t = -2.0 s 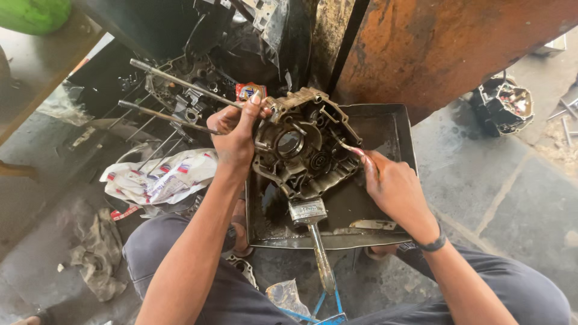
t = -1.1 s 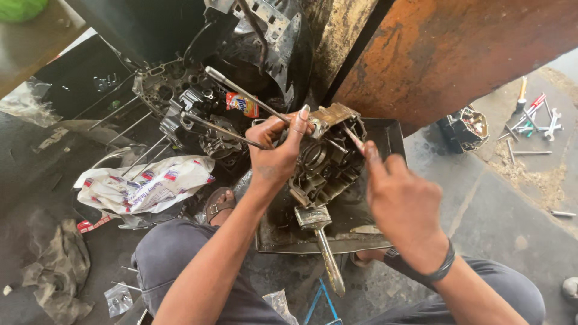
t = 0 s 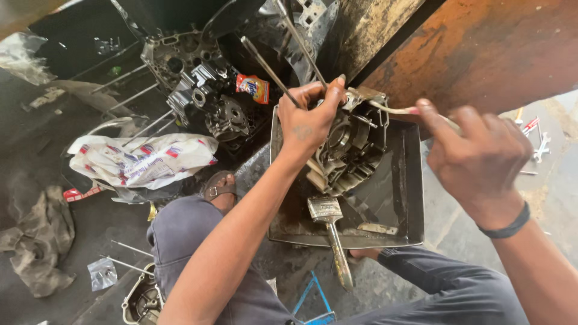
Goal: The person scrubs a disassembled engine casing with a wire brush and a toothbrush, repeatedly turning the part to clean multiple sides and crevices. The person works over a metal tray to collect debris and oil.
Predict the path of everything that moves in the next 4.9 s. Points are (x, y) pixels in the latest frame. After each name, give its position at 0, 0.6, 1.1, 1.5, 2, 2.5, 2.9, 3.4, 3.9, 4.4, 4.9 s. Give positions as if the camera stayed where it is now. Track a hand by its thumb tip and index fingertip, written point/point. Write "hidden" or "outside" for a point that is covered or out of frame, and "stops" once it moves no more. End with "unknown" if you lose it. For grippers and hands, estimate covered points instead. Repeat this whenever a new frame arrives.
metal engine casing with long studs: (347, 141) (346, 142) (349, 142) (345, 142) (344, 141) (345, 140) (342, 134) (343, 135) (346, 129) (358, 129) (356, 131)
pink and white toothbrush: (412, 110) (406, 106) (411, 125) (428, 143) (411, 155) (397, 210) (397, 210) (389, 208) (384, 200) (367, 191) (371, 195)
left hand: (342, 78)/(342, 95) (342, 81)/(342, 99) (345, 87)/(343, 105) (333, 85)/(337, 98) (320, 82)/(326, 95) (312, 80)/(319, 98) (303, 65)/(311, 83) (301, 73)/(309, 87) (308, 63)/(317, 76) (338, 71)/(344, 89) (343, 73)/(347, 92)
right hand: (445, 117)/(416, 95) (433, 119)/(413, 105) (430, 148)/(423, 128) (438, 151)/(431, 137) (417, 168)/(412, 155) (376, 237)/(367, 207) (338, 229)/(315, 213) (390, 221)/(391, 197) (392, 220)/(391, 194) (377, 215)/(369, 184) (382, 213)/(377, 191)

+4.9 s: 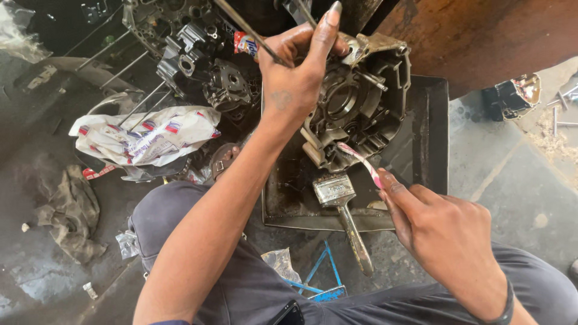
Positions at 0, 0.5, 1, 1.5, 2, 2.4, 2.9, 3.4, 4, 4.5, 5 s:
metal engine casing with long studs: (355, 101) (351, 104) (356, 106) (356, 105) (361, 106) (362, 105) (357, 110) (357, 114) (356, 112) (355, 114) (360, 123)
pink and white toothbrush: (377, 179) (365, 181) (358, 176) (362, 197) (370, 177) (388, 163) (358, 165) (352, 167) (358, 202) (349, 198) (339, 189)
left hand: (334, 21)/(343, 47) (325, 21)/(339, 49) (334, 29)/(341, 39) (328, 26)/(339, 53) (343, 23)/(351, 50) (346, 26)/(356, 49) (315, 34)/(327, 53) (321, 41)/(332, 56) (308, 42)/(320, 55) (298, 42)/(311, 57) (309, 52)/(320, 63)
right hand: (390, 200)/(384, 174) (374, 200)/(371, 175) (363, 191)/(371, 180) (374, 220)/(368, 192) (394, 198)/(371, 163) (414, 178)/(395, 154) (378, 187)/(371, 154) (369, 188)/(363, 156) (361, 212)/(363, 194) (353, 210)/(353, 200) (340, 202)/(345, 203)

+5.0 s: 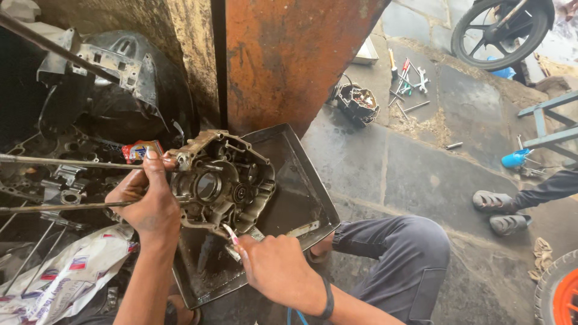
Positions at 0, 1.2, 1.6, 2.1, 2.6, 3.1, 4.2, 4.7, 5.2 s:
metal engine casing with long studs: (222, 183) (215, 181) (222, 177) (220, 178) (213, 180) stops
pink and white toothbrush: (235, 240) (257, 228) (307, 217) (291, 201) stops
wide paintbrush with metal ferrule: (238, 253) (238, 253) (238, 253) (257, 263) (295, 226) (293, 234) stops
left hand: (151, 154)/(167, 156) (137, 155)/(156, 162) (166, 143)/(181, 150) (155, 137)/(168, 141) (131, 147)/(147, 147) (129, 152)/(146, 155) (136, 165)/(139, 151) (141, 163)/(141, 152) (141, 162)/(141, 152)
right hand: (240, 251)/(248, 249) (264, 243)/(264, 215) (309, 227)/(305, 206) (261, 258)/(233, 246) (285, 229)/(287, 212) (281, 231)/(274, 213) (279, 230)/(274, 214) (278, 231)/(274, 214) (286, 234)/(274, 214)

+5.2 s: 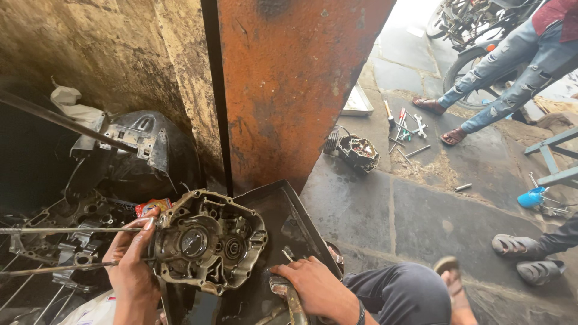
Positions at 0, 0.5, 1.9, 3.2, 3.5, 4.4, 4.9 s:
wide paintbrush with metal ferrule: (290, 293) (294, 271) (272, 277) (265, 240) (263, 240) (289, 227) (277, 219)
left hand: (147, 225)/(148, 216) (124, 221)/(157, 224) (140, 212)/(166, 220) (132, 222)/(151, 225) (141, 225)/(162, 230) (155, 213)/(170, 217) (170, 214)/(180, 209)
right hand: (284, 292)/(272, 270) (273, 275)/(271, 259) (236, 284)/(235, 267) (245, 252)/(247, 239) (229, 235)/(234, 232) (257, 223)/(260, 219) (246, 216)/(254, 215)

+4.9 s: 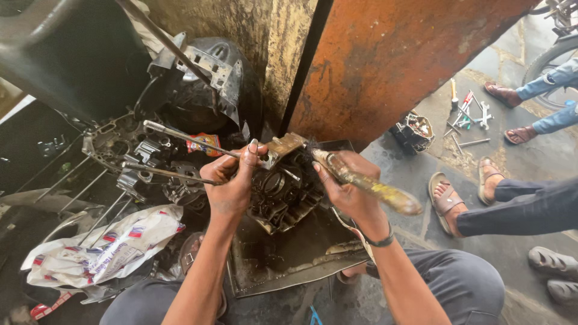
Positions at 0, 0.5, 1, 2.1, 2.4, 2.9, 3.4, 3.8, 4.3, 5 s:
metal engine casing with long studs: (284, 183) (282, 185) (279, 187) (272, 185) (272, 185) (276, 188) (273, 187) (275, 183) (280, 186) (290, 181)
wide paintbrush with metal ferrule: (350, 177) (355, 175) (351, 200) (328, 198) (339, 207) (326, 199) (329, 191) (317, 228) (315, 232) (367, 240)
left hand: (252, 148)/(259, 146) (251, 152)/(259, 150) (239, 152)/(248, 156) (240, 150)/(250, 155) (232, 147)/(243, 154) (221, 158)/(235, 161) (222, 156)/(236, 162) (221, 153)/(233, 158) (237, 156)/(249, 163) (242, 121)/(236, 130)
right hand: (321, 167)/(329, 167) (324, 172)/(328, 165) (327, 186)/(329, 182) (311, 184)/(316, 178) (317, 187)/(327, 185) (297, 200)/(308, 210) (302, 201)/(310, 198) (314, 233)/(299, 218) (311, 232)/(300, 216) (357, 242)/(341, 222)

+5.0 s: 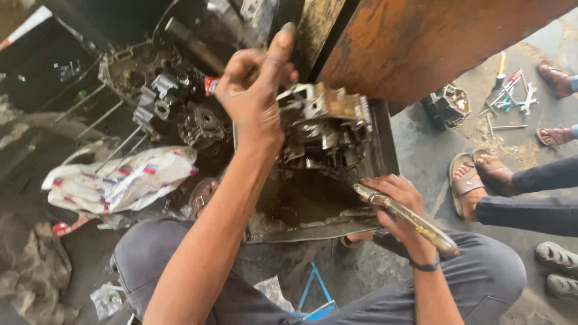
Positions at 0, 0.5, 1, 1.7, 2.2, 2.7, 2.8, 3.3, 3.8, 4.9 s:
metal engine casing with long studs: (323, 128) (325, 124) (307, 151) (280, 150) (278, 151) (276, 154) (277, 153) (291, 149) (290, 155) (287, 157)
wide paintbrush with metal ferrule: (390, 206) (360, 225) (353, 221) (413, 196) (361, 144) (367, 149) (379, 143) (397, 163) (367, 149) (351, 160)
left hand: (280, 48)/(271, 60) (281, 52)/(256, 34) (244, 64)/(243, 50) (204, 74)/(210, 80) (220, 79)/(199, 83) (178, 84)/(192, 94) (174, 85)/(193, 93) (201, 59)/(232, 63) (213, 56)/(244, 78) (220, 70)/(247, 91)
right hand: (379, 207)/(366, 184) (355, 209)/(348, 190) (360, 210)/(352, 198) (378, 195)/(383, 184) (327, 144)/(332, 135) (341, 154)/(345, 144) (344, 147)/(350, 138) (351, 166)/(362, 154) (331, 150)/(346, 136) (313, 144)/(333, 131)

